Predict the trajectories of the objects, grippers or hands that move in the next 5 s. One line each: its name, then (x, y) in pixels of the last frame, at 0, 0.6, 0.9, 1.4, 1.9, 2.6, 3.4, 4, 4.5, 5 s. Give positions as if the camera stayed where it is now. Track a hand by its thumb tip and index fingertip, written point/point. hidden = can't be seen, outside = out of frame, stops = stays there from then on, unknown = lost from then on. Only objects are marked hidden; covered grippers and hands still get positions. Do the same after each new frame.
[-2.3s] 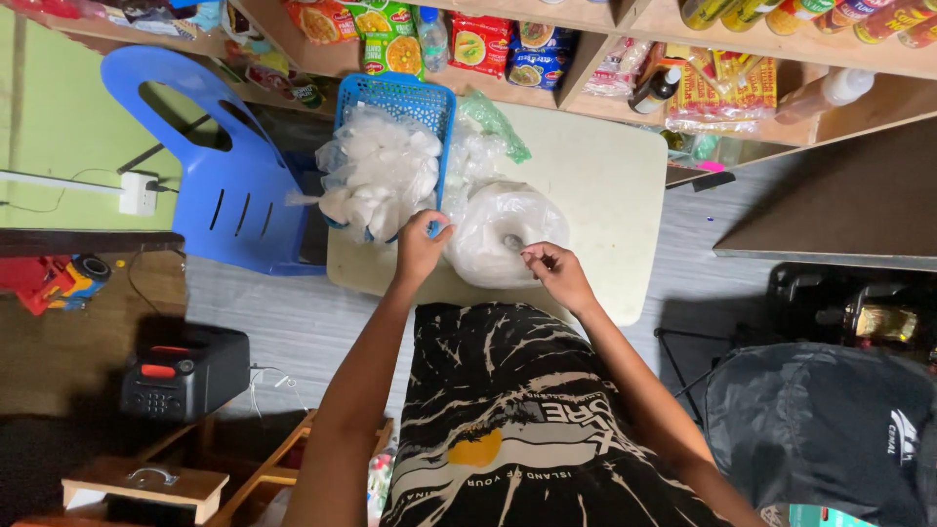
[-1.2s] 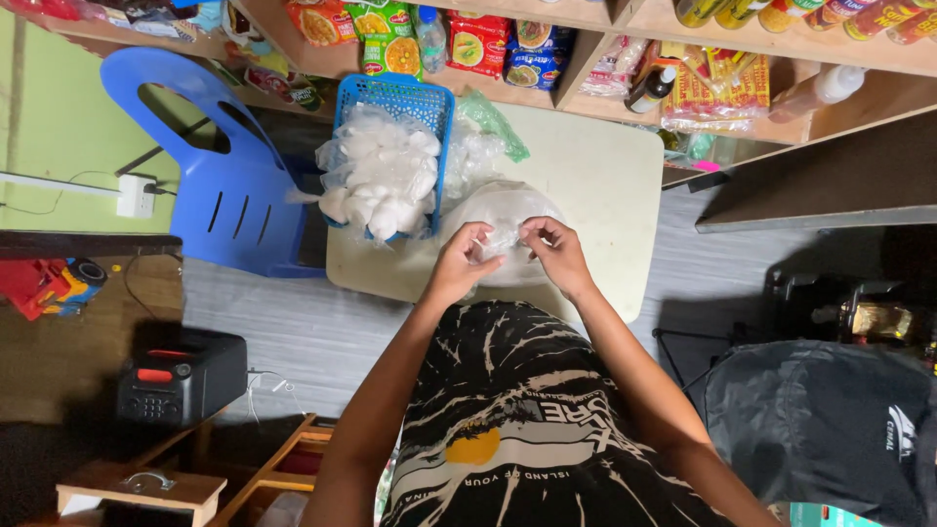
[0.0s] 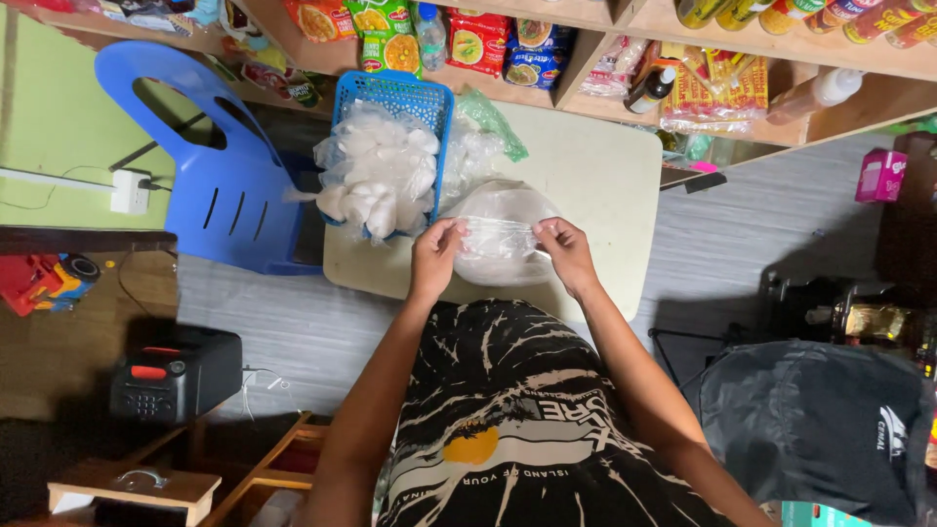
small clear plastic bag: (498, 239) (492, 236) (492, 242) (497, 253) (498, 248) (470, 253) (463, 252) (448, 248) (452, 250) (428, 239)
left hand: (460, 228)/(465, 224) (447, 225)/(450, 225) (462, 230)/(462, 225) (493, 250)/(488, 241) (497, 249)/(487, 238) (471, 244)/(459, 241) (464, 243)/(455, 236) (450, 245)/(439, 237) (447, 248)/(445, 237) (404, 230)/(408, 226)
right hand: (537, 228)/(533, 229) (541, 230)/(536, 228) (526, 238)/(529, 237) (507, 251)/(505, 249) (503, 258)/(506, 241) (543, 232)/(546, 232) (542, 257)/(549, 250) (543, 255)/(547, 250) (536, 262)/(543, 255) (551, 256)/(539, 244)

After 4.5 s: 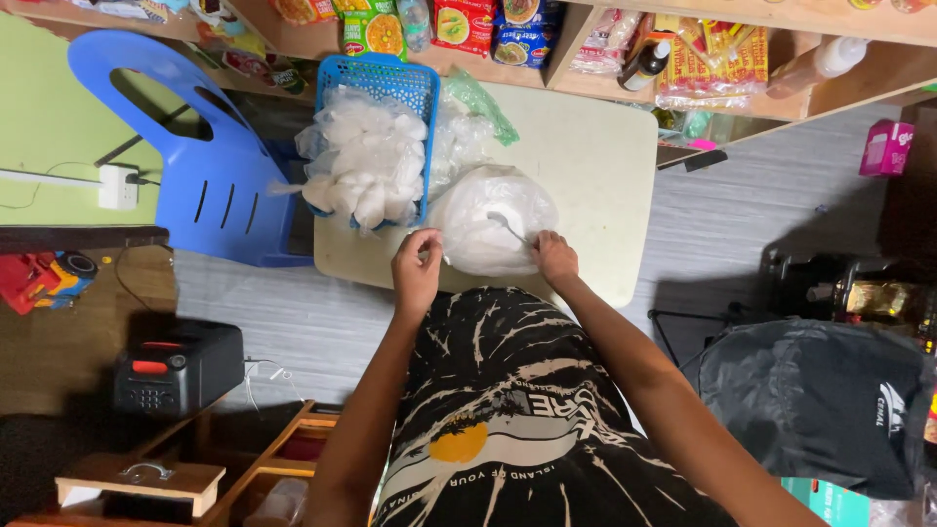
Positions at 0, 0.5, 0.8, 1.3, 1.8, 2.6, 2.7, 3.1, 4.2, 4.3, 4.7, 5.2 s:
large plastic bag of white powder: (493, 220) (493, 220) (493, 220) (490, 218) (487, 228) (460, 237) (464, 238) (490, 239) (498, 223) (499, 222) (492, 234) (485, 241)
small clear plastic bag: (444, 243) (419, 233) (423, 229) hidden hidden hidden hidden hidden hidden hidden hidden hidden
metal spoon: (515, 233) (512, 225) (518, 221) (531, 226) (524, 213) (510, 187) (515, 187) (536, 186) (549, 189) (559, 180) (536, 180) (531, 178)
left hand: (439, 241)/(436, 230) (393, 224)/(398, 221) (404, 221)/(403, 214) (464, 243)/(430, 235) (448, 249)/(442, 248) (421, 232)/(418, 232) (420, 229)/(422, 233) (468, 232)/(467, 237) (471, 211)/(449, 169) (482, 212)/(466, 167) (462, 195)/(463, 188) (457, 214)/(454, 203)
right hand: (531, 251)/(539, 244) (546, 245)/(534, 233) (552, 238)/(542, 223) (538, 232)/(551, 228) (543, 228)/(543, 216) (500, 240)/(504, 226) (504, 239)/(510, 226) (527, 229)/(533, 222) (554, 215)/(556, 213) (546, 220)/(548, 213) (510, 227)/(532, 216) (517, 220)/(518, 217)

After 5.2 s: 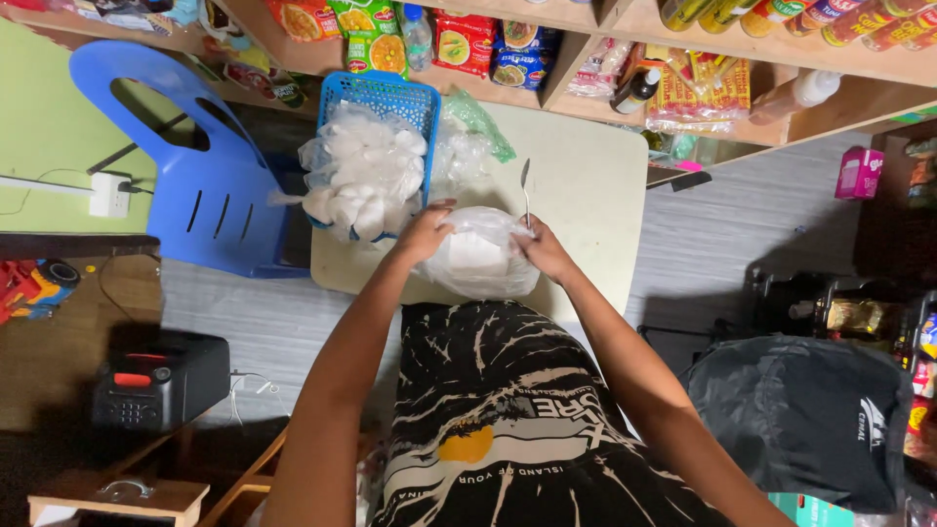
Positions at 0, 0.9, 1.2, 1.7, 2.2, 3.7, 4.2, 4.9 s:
large plastic bag of white powder: (480, 253) (483, 258) (482, 222) (482, 221) (489, 218) (481, 222) stops
metal spoon: (527, 193) (534, 191) (522, 154) (540, 155) (499, 224) (511, 205) (499, 208) (495, 210)
left hand: (453, 227)/(450, 216) (468, 229)/(465, 238) (453, 195)/(444, 211) (453, 206)/(437, 190) (454, 227)/(426, 214) (462, 248)/(453, 240) (457, 255)/(470, 247) (465, 253)/(466, 236)
right hand: (512, 233)/(513, 230) (518, 226)/(523, 224) (507, 186)/(516, 182) (515, 196)/(534, 174) (497, 259)/(500, 234) (491, 245)/(507, 244) (489, 250)/(497, 247) (484, 250)/(493, 246)

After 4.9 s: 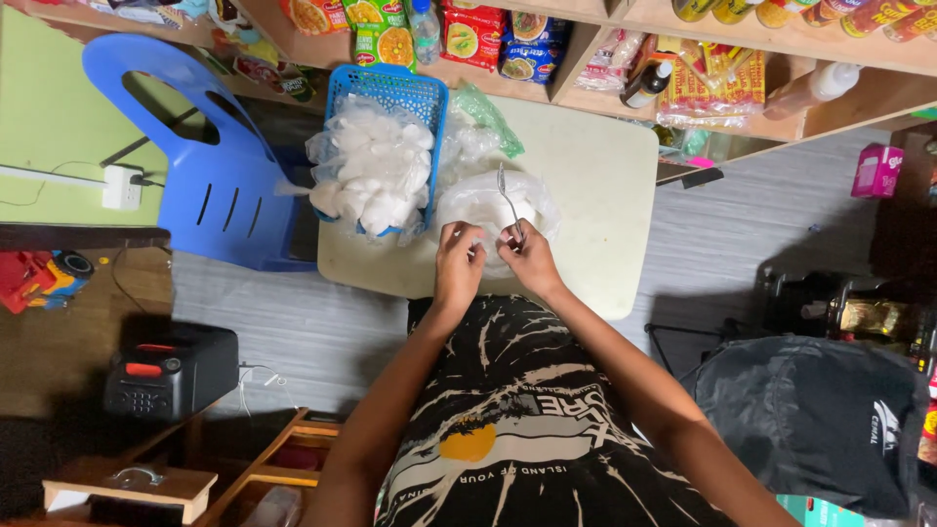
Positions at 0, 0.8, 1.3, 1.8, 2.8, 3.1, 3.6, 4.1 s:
small clear plastic bag: (490, 246) (474, 240) (472, 238) (480, 239) (485, 246) stops
metal spoon: (511, 205) (540, 220) (528, 228) (543, 222) (509, 238) (534, 224) (543, 214) (535, 227)
left hand: (480, 247)/(482, 230) (457, 239)/(455, 227) (459, 233)/(448, 216) (470, 234)/(459, 214) (468, 233)/(466, 221) (467, 236)/(471, 227) (480, 246)/(483, 235) (484, 249)/(476, 230)
right hand: (499, 245)/(508, 241) (551, 224)/(547, 221) (538, 224)/(529, 225) (577, 216)/(562, 219) (522, 242)/(515, 233) (570, 223)/(557, 222) (565, 215)/(554, 211) (550, 221)/(537, 222)

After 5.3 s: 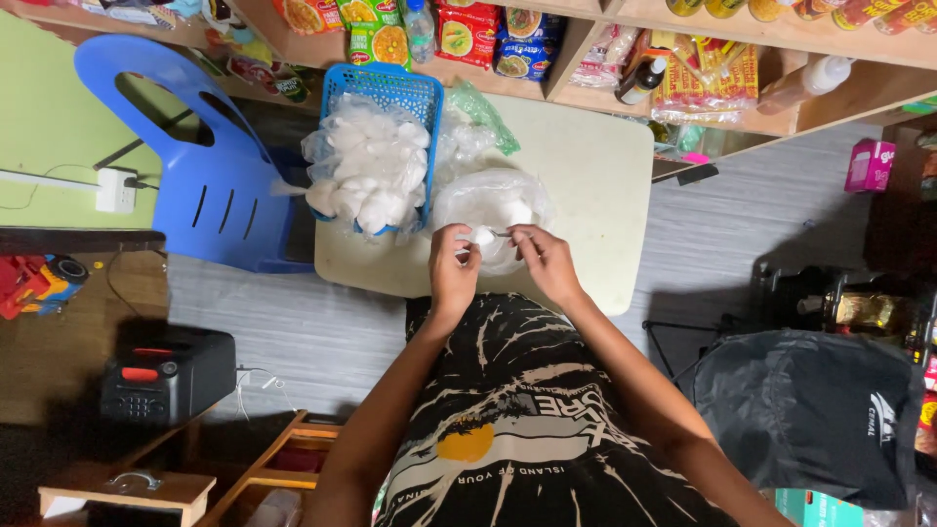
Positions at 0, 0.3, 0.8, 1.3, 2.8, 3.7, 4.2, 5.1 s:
metal spoon: (502, 234) (509, 238) (540, 227) (533, 235) (546, 212) (530, 235) (551, 229) (505, 241)
right hand: (517, 236)/(509, 230) (530, 239)/(522, 234) (562, 221)/(552, 222) (557, 230)/(544, 231) (579, 209)/(565, 208) (550, 229)/(537, 231) (589, 222)/(573, 225) (517, 248)/(509, 239)

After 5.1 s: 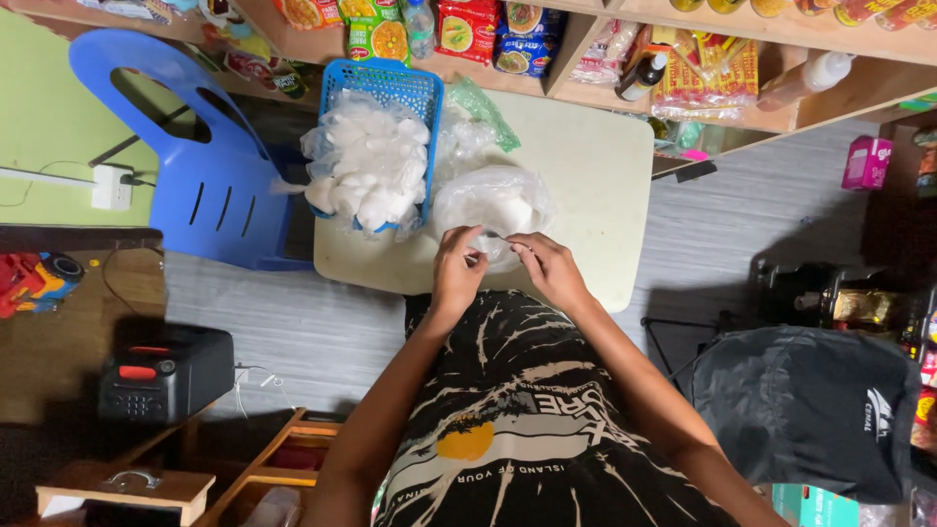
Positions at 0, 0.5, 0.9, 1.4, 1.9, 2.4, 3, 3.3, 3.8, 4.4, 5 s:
small clear plastic bag: (492, 250) (491, 242) (492, 244) (487, 243) (490, 244) (487, 245) (470, 237) (468, 236) (473, 238) (475, 242) (466, 234)
metal spoon: (505, 240) (544, 214) (530, 242) (540, 234) (535, 225) (506, 235) (524, 210) (515, 222) (530, 224) (510, 225) (530, 213)
left hand: (484, 256)/(480, 227) (482, 258)/(479, 228) (482, 259)/(478, 228) (478, 256)/(476, 225) (486, 255)/(484, 224) (483, 254)/(477, 223) (465, 252)/(458, 221) (464, 253)/(457, 222) (468, 252)/(465, 221) (474, 254)/(469, 222) (464, 253)/(457, 222)
right hand: (518, 247)/(509, 238) (571, 210)/(558, 210) (547, 233)/(536, 237) (568, 227)/(555, 230) (573, 215)/(555, 218) (523, 240)/(513, 233) (548, 209)/(536, 206) (526, 216)/(515, 219) (561, 217)/(547, 220) (541, 214)/(526, 219) (563, 212)/(550, 211)

